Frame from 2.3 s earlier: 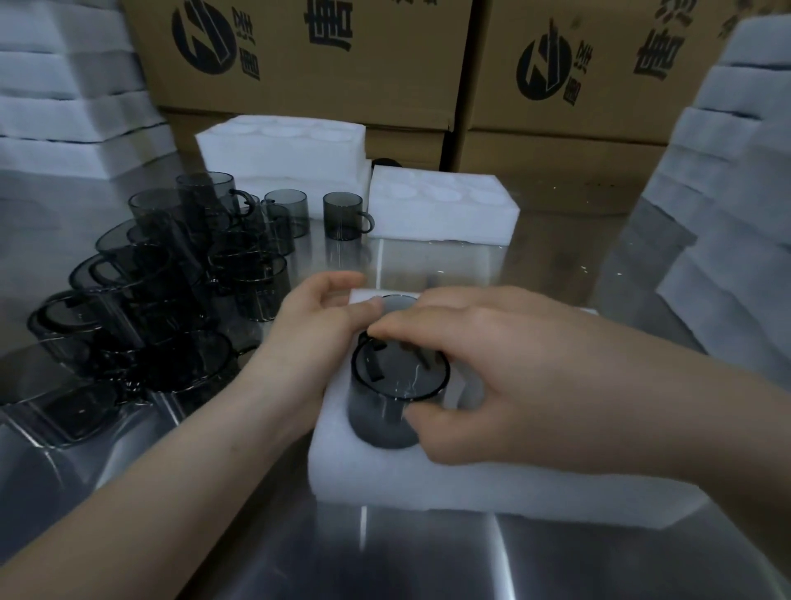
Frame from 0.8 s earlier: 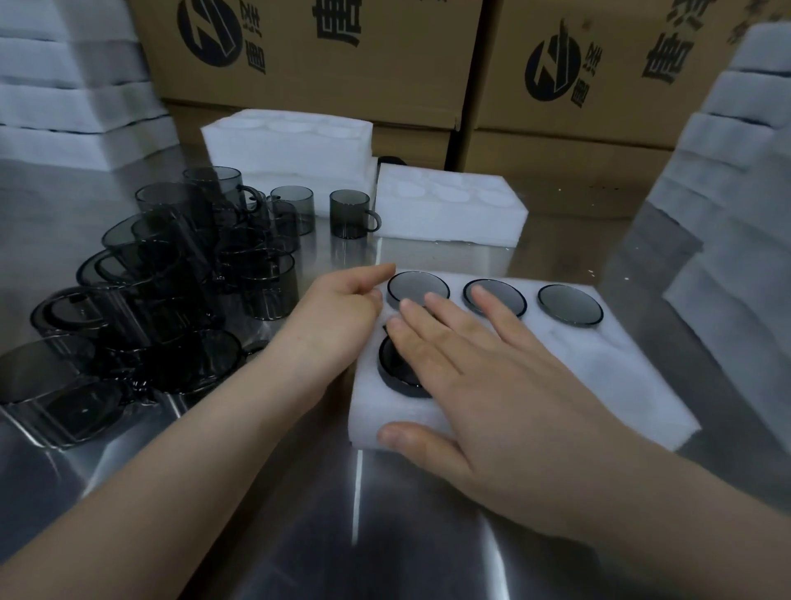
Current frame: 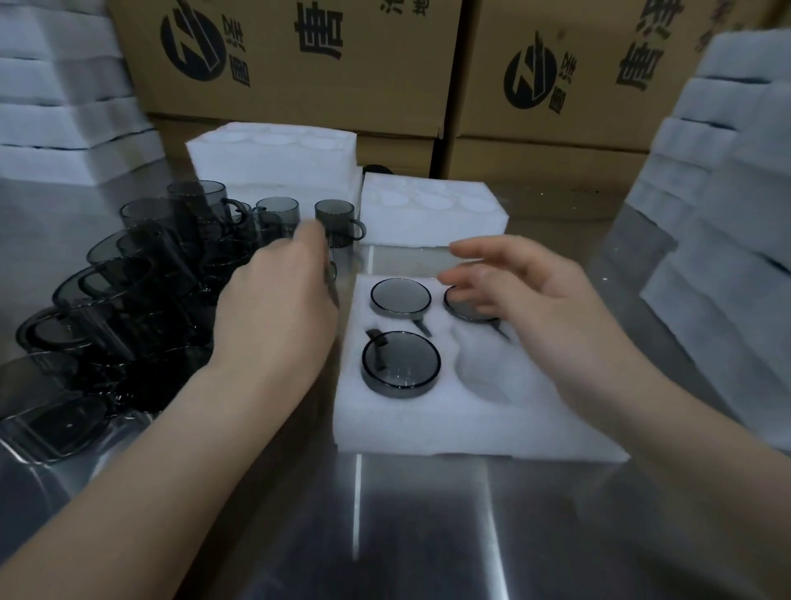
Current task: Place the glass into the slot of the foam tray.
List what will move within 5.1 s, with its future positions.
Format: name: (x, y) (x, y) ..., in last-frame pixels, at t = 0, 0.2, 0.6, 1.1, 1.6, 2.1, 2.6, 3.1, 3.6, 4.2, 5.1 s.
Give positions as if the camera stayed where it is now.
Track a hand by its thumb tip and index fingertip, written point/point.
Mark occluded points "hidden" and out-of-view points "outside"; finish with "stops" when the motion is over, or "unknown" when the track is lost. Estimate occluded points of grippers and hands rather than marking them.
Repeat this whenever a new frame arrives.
smoky glass mug: (329, 277) (412, 224) (431, 248) (450, 286) (413, 263) (445, 303) (402, 256) (395, 269) (409, 269) (421, 265) (462, 267)
left hand: (302, 272)/(308, 260) (400, 257)/(405, 243) (460, 295)/(422, 208) (464, 323)/(464, 228) (436, 320)/(424, 239) (452, 339)/(466, 238) (427, 297)/(416, 231) (433, 243)/(416, 249) (402, 215)/(448, 246) (425, 257)/(408, 207) (490, 314)/(463, 233)
right hand: (471, 268)/(448, 248) (468, 215)/(450, 202) (467, 220)/(433, 217) (417, 262)/(453, 251) (432, 289)/(417, 242) (425, 257)/(464, 261) (451, 241)/(444, 252) (468, 242)/(451, 288) (455, 250)/(426, 271) (464, 235)/(443, 230) (491, 217)/(449, 220)

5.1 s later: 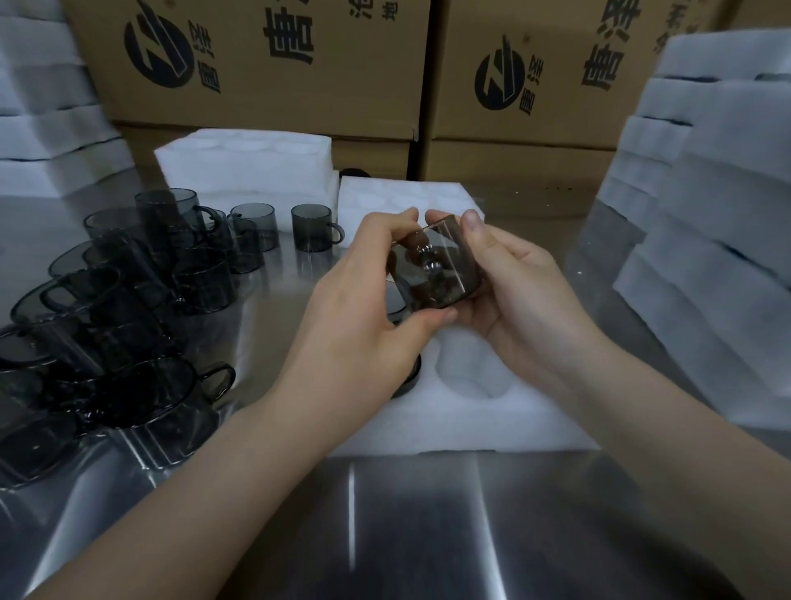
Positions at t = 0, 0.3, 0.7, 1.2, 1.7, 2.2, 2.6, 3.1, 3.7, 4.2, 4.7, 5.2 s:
smoky glass mug: (434, 264) (424, 271) (445, 283) (427, 275) (457, 311) (402, 268) (427, 275) (404, 254) (439, 285) (420, 273) (425, 295) (403, 276)
left hand: (465, 310)/(435, 230) (439, 314)/(421, 209) (438, 331)/(456, 211) (481, 310)/(440, 199) (472, 353)/(485, 246) (452, 299)/(416, 188) (442, 325)/(423, 209) (422, 281)/(412, 223) (437, 333)/(446, 224) (472, 324)/(416, 222) (425, 341)/(434, 211) (446, 337)/(439, 189)
right hand: (463, 215)/(423, 220) (436, 226)/(393, 242) (450, 222)/(410, 244) (444, 234)/(398, 238) (440, 253)/(435, 203) (427, 253)/(403, 218) (456, 221)/(409, 234) (432, 264)/(395, 240) (457, 225)/(428, 236) (438, 254)/(425, 217) (440, 244)/(445, 241) (440, 244)/(441, 284)

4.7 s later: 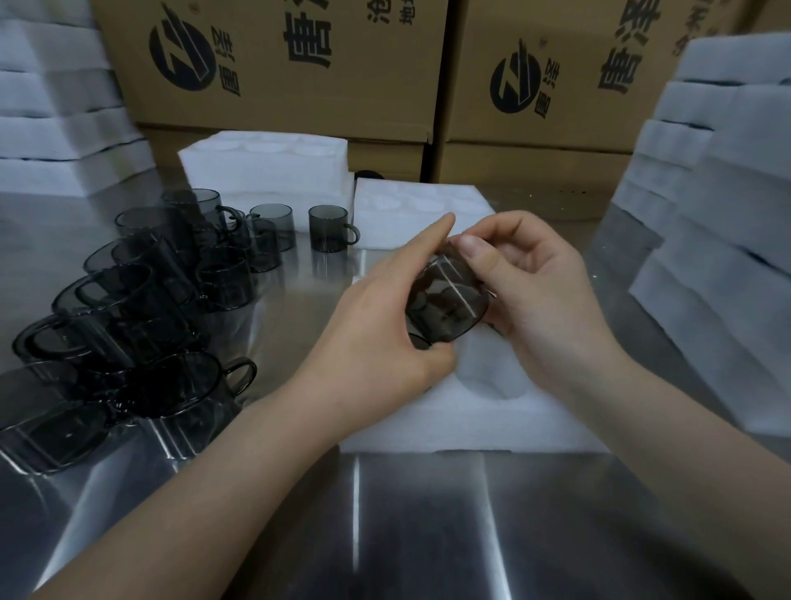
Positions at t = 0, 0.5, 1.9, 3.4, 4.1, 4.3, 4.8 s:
smoky glass mug: (444, 296) (422, 277) (487, 286) (489, 367) stops
smoky glass mug: (329, 229) (329, 229) (329, 229) (329, 229) (341, 236) (364, 230) (412, 259)
left hand: (443, 341)/(455, 213) (465, 338)/(462, 192) (403, 281)/(420, 238) (389, 304)/(404, 290) (393, 305)/(403, 292) (397, 302)/(392, 254) (445, 311)/(394, 210)
right hand: (460, 245)/(465, 243) (459, 246)/(461, 285) (486, 309)/(453, 247) (404, 231)/(394, 252) (353, 236)/(356, 235) (366, 232)/(378, 235) (405, 278)/(405, 222)

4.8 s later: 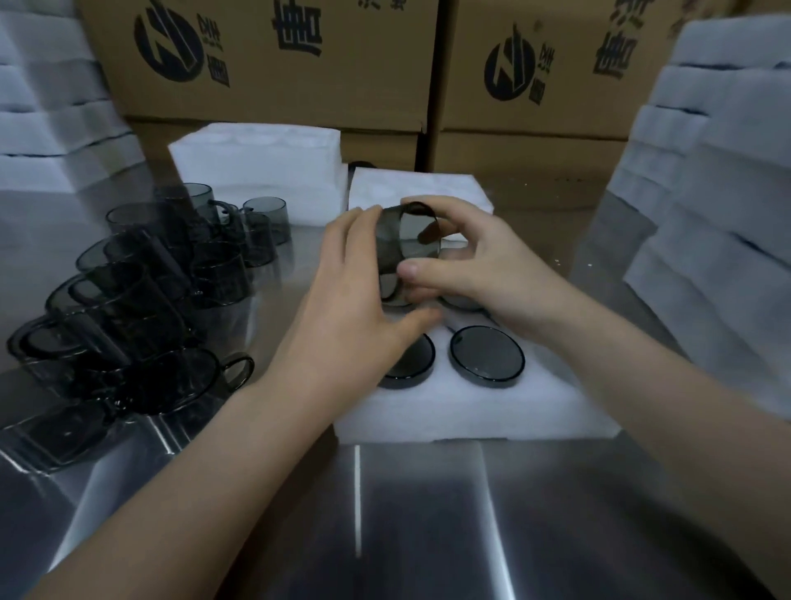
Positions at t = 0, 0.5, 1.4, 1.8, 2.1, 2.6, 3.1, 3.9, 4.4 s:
smoky glass mug: (407, 251) (422, 251) (399, 250) (415, 261) (426, 266) (396, 225) (421, 275) (425, 278) (385, 242)
left hand: (441, 303)/(388, 201) (439, 286)/(412, 203) (423, 276)/(396, 229) (433, 300)/(414, 230) (452, 307)/(430, 231) (410, 240)/(386, 219) (446, 312)/(431, 216) (448, 305)/(439, 221) (421, 275)/(362, 213)
right hand: (401, 271)/(399, 213) (395, 240)/(436, 233) (423, 260)/(409, 235) (381, 275)/(431, 243) (416, 213)/(445, 240) (430, 221)/(384, 214) (425, 235)/(443, 241) (424, 235)/(438, 246) (409, 241)/(417, 274)

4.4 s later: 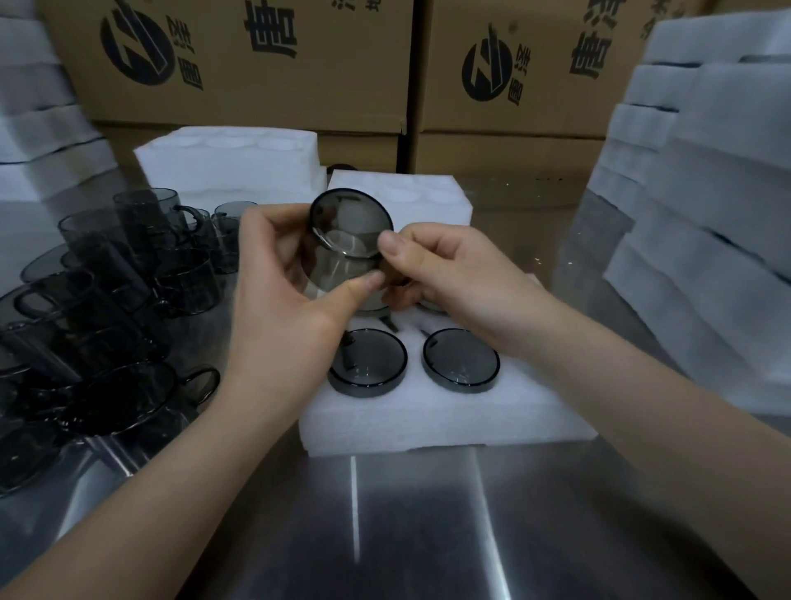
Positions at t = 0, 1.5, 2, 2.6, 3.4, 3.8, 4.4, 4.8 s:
smoky glass mug: (347, 244) (346, 221) (381, 241) (398, 237) (404, 255) (394, 275) (434, 303) (409, 258)
left hand: (388, 278)/(325, 215) (358, 218)/(332, 196) (436, 267)/(379, 190) (410, 280)/(387, 194) (412, 304)/(407, 196) (463, 315)/(381, 167) (456, 349)/(469, 218) (416, 257)/(374, 164)
right hand: (377, 243)/(387, 277) (402, 206)/(381, 199) (395, 207)/(367, 205) (424, 178)/(365, 208) (418, 192)/(371, 218) (384, 231)/(358, 249) (396, 234)/(369, 206) (393, 208)/(373, 232)

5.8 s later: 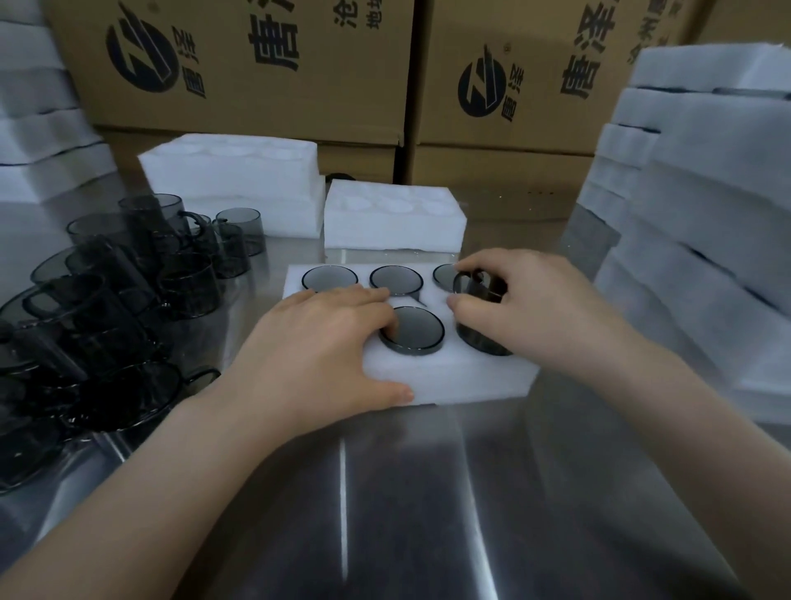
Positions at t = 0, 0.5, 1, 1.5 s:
smoky glass mug: (483, 310) (478, 308) (469, 322) (474, 320)
left hand: (420, 395)/(404, 332) (415, 397)/(398, 344) (415, 397)/(397, 343) (418, 381)/(425, 276)
right hand: (451, 295)/(449, 264) (442, 314)/(431, 268) (433, 331)/(435, 267) (440, 314)/(434, 276)

